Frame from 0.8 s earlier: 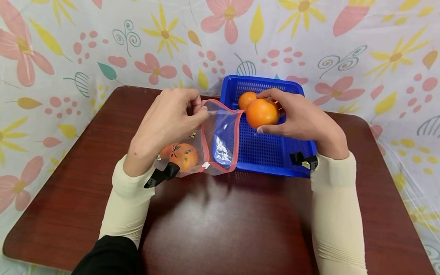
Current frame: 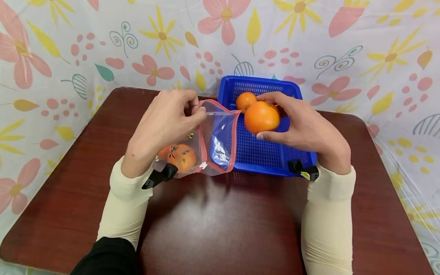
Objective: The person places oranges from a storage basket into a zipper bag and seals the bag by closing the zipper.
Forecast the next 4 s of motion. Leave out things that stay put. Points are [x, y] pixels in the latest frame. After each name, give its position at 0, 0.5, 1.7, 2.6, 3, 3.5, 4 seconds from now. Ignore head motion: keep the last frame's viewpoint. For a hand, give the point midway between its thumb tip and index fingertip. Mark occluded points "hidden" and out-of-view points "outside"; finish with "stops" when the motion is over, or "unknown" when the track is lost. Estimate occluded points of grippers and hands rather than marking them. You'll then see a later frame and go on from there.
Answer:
orange: [262, 118] [249, 126] [213, 130] [202, 132] [198, 135] [194, 138] [193, 138]
right hand: [265, 120] [254, 128] [216, 132] [205, 131] [202, 132] [198, 137] [198, 140]

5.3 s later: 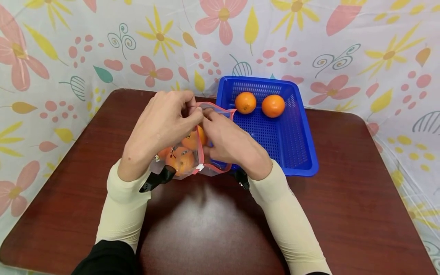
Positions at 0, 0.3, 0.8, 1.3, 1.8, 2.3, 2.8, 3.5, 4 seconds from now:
right hand: [206, 135] [210, 134] [212, 132] [234, 124] [256, 115] [270, 100] [276, 88] [280, 94] [280, 98]

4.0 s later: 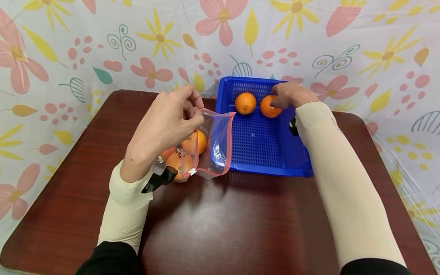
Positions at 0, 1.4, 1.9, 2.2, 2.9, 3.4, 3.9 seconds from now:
right hand: [280, 99] [275, 114] [274, 107] [274, 105] [272, 101] [268, 102] [260, 110]

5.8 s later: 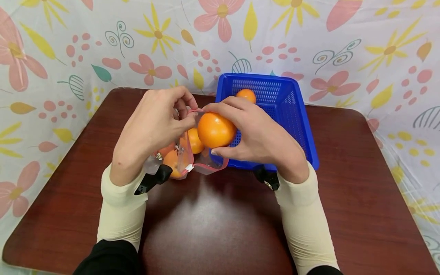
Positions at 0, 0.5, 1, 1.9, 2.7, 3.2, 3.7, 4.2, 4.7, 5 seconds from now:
clear zipper bag with pink trim: [186, 145] [181, 140] [179, 139] [178, 142] [179, 142] [180, 142] stops
orange: [217, 129] [207, 130] [197, 142] [190, 161] [191, 161] [193, 161] stops
left hand: [198, 113] [189, 104] [188, 102] [186, 102] [187, 103] [188, 105] stops
right hand: [216, 132] [206, 133] [193, 146] [191, 162] [194, 163] [194, 163] [200, 160] [205, 155] [220, 144] [225, 141]

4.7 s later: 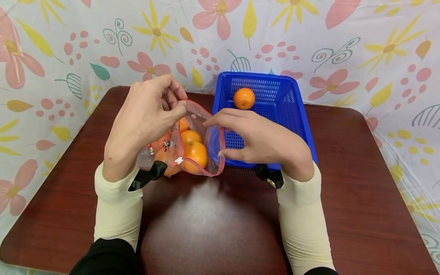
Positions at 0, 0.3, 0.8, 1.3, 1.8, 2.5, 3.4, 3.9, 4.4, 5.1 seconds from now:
right hand: [218, 142] [224, 139] [239, 130] [247, 108] [247, 100] [245, 103] stops

